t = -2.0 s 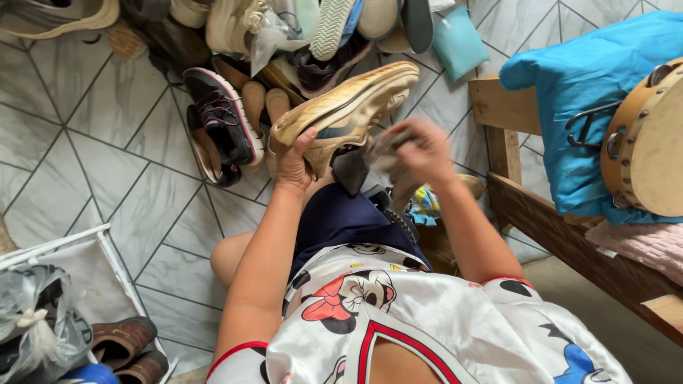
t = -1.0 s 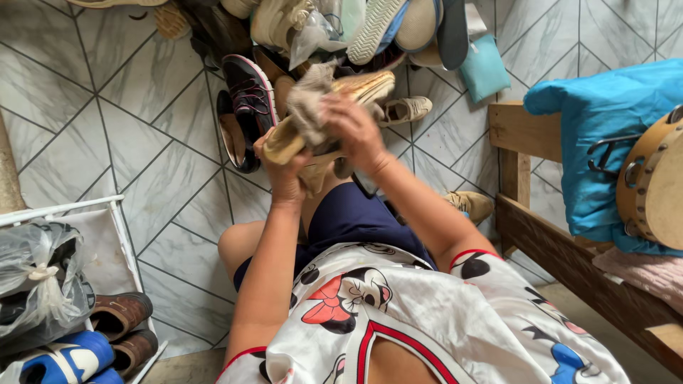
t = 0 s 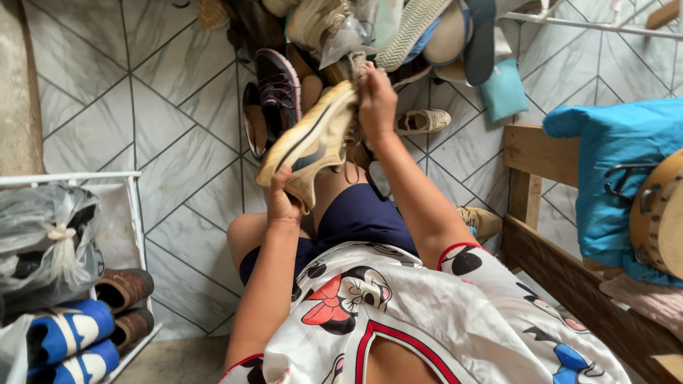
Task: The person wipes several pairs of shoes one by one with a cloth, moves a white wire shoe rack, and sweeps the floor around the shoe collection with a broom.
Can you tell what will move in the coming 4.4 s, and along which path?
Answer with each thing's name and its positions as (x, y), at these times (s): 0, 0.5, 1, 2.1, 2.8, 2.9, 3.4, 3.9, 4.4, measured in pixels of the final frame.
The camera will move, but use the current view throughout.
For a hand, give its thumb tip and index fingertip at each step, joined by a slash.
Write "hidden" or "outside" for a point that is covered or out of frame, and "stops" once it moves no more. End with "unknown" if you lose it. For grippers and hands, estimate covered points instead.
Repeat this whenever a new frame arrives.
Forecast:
beige lace-up sneaker: (313, 144) (293, 140) (287, 116) (265, 140) (242, 122) (232, 123) (230, 115) (288, 124) (286, 135)
grey-brown wiping cloth: (361, 69) (354, 57) (327, 53) (276, 66) (322, 187) (338, 186) (291, 156) (333, 84) (344, 47)
left hand: (287, 169)/(283, 150) (251, 187)/(272, 166) (298, 169)/(276, 149) (290, 189)/(295, 173) (259, 155)/(259, 143) (255, 151)/(256, 139) (255, 142)/(260, 132) (296, 191)/(283, 157) (276, 193)/(271, 166)
right hand: (364, 79)/(362, 65) (355, 65)/(352, 62) (298, 82)/(325, 41) (275, 89)/(284, 42) (337, 190)/(318, 179) (348, 174)/(329, 172) (307, 175)/(301, 150) (344, 74)/(332, 51) (343, 70)/(314, 68)

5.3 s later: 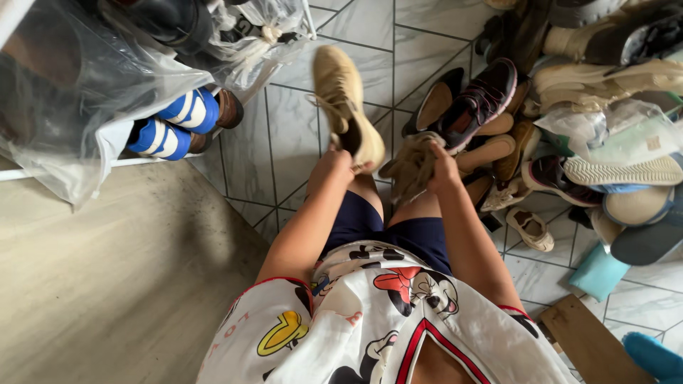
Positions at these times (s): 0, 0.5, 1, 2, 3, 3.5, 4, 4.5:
beige lace-up sneaker: (346, 107) (270, 80) (260, 87) (297, 95) stops
beige lace-up sneaker: outside outside outside outside (520, 346) outside (517, 213) (503, 218)
grey-brown wiping cloth: (412, 165) (415, 155) (425, 151) (448, 372) (494, 335) (529, 306) (555, 233) (495, 233)
blue and yellow patterned socks: hidden hidden hidden (440, 313) (551, 299) stops
left hand: (349, 138)/(350, 132) (257, 88)/(243, 85) (220, 97)/(232, 91) (483, 244)/(495, 228) (478, 248)/(488, 238) (497, 326)/(569, 300) (470, 186)/(467, 170) (450, 176)/(446, 171)
right hand: (434, 141)/(419, 141) (429, 138)/(420, 136) (446, 140)/(436, 135) (433, 324)/(471, 345) (423, 299)/(443, 293) (515, 318)/(532, 299) (562, 252)/(561, 249) (486, 235)/(492, 226)

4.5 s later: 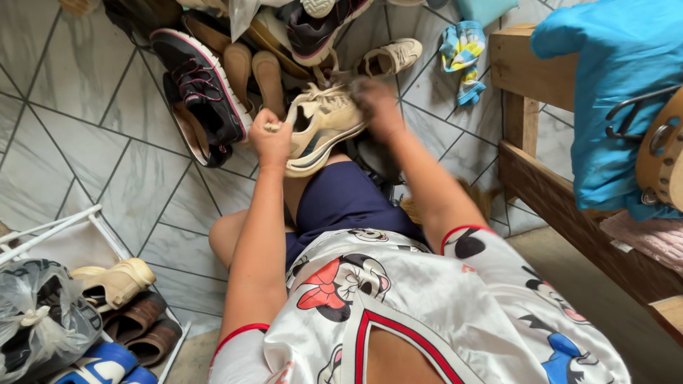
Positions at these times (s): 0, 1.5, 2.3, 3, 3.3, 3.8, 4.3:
beige lace-up sneaker: (323, 126) (204, 66) (130, 57) outside (22, 61) (67, 59) (164, 94)
grey-brown wiping cloth: (365, 96) (240, 15) (178, 10) outside (306, 57) (303, 53) (206, 67)
left hand: (280, 123)/(272, 128) (177, 126)/(166, 145) (90, 111)/(100, 101) (59, 61)/(34, 100) (126, 92)/(131, 115) (108, 92)/(119, 115) (221, 138)/(219, 144)
right hand: (364, 106)/(355, 96) outside (240, 23)/(198, 7) outside (318, 26)/(313, 17) (314, 32)/(310, 23) (256, 75)/(229, 60)

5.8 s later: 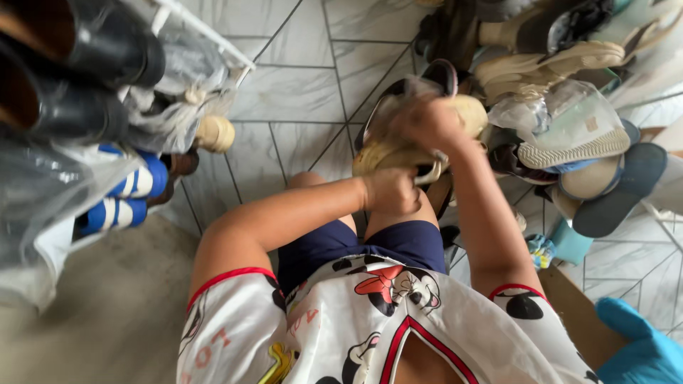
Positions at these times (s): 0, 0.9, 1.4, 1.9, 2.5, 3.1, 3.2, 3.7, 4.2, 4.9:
beige lace-up sneaker: (213, 133) (213, 133) (213, 133) (213, 133) (207, 120) (196, 123) stops
beige lace-up sneaker: (416, 139) (236, 94) (247, 71) (234, 77) (233, 83) (227, 79) (230, 80) (263, 102) (360, 117) (265, 118)
grey-brown wiping cloth: (411, 107) (351, 147) (334, 141) (326, 141) (295, 148) (307, 142) (302, 134) (273, 127) (361, 160) (355, 182)
left hand: (407, 201)/(400, 199) (250, 104)/(248, 120) (239, 78)/(230, 73) (229, 82)/(219, 83) (205, 120)/(200, 121) (213, 57)/(202, 58) (214, 62)/(204, 62) (300, 144)/(288, 145) (349, 141)/(348, 145) (283, 156)/(279, 158)
right hand: (406, 125)/(419, 121) (381, 150)/(385, 141) (371, 153)/(375, 146) (365, 156)/(370, 148) (344, 153)/(347, 145) (351, 150)/(353, 144) (351, 138)/(349, 134) (320, 109)/(325, 100) (387, 131)/(372, 130) (361, 164)/(360, 168)

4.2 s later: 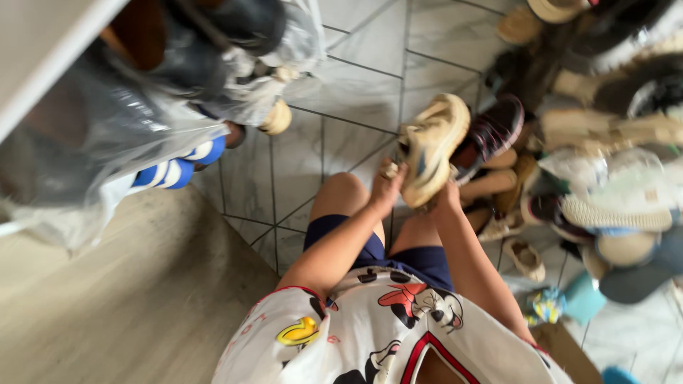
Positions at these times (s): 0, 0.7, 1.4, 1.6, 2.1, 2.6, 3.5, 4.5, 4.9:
beige lace-up sneaker: (431, 147) (346, 128) (303, 97) (283, 95) (320, 71) stops
grey-brown wiping cloth: (440, 190) (414, 207) (412, 195) (428, 184) (465, 173) (465, 173) (465, 192) (590, 190) (656, 186)
black sneaker with pink trim: (491, 133) (491, 133) (491, 133) (491, 133) (491, 133) (474, 138) (478, 128) (488, 185) (479, 163)
left hand: (407, 166)/(403, 169) (341, 165)/(336, 166) (280, 83)/(266, 79) (262, 81)/(240, 80) (397, 163)/(384, 140) (447, 168)/(431, 157) (453, 144)/(451, 117) (447, 183)/(463, 169) (440, 178)/(443, 168)
right hand: (441, 165)/(425, 160) (403, 190)/(400, 193) (403, 202)/(406, 195) (410, 211)/(404, 190) (435, 191)/(450, 165) (436, 195)/(446, 183) (412, 207)/(425, 201) (507, 182)/(528, 185) (531, 190)/(556, 180)

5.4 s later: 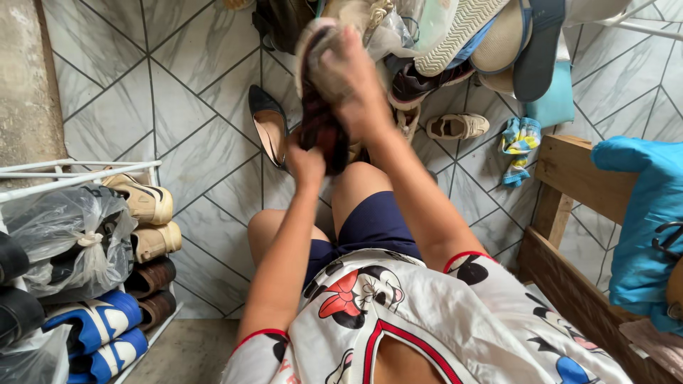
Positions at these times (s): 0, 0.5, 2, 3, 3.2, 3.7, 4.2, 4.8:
grey-brown wiping cloth: (331, 69) (365, 51) (358, 86) (354, 83) (355, 112) (358, 174) (332, 114) (303, 126)
black sneaker with pink trim: (323, 96) (329, 102) (263, 101) (269, 59) (338, 80) (362, 96) (345, 85) (321, 78)
left hand: (308, 145)/(300, 125) (318, 142)/(315, 125) (315, 111)/(308, 102) (321, 109)/(304, 102) (339, 126)/(312, 111) (324, 132)/(307, 108) (315, 123)/(299, 115) (282, 120)/(273, 115)
right hand: (352, 101)/(342, 75) (387, 76)/(365, 52) (355, 85)/(354, 63) (342, 105)/(356, 75) (346, 107)/(352, 91) (351, 141)/(349, 137) (327, 134)/(317, 106) (315, 165)/(303, 151)

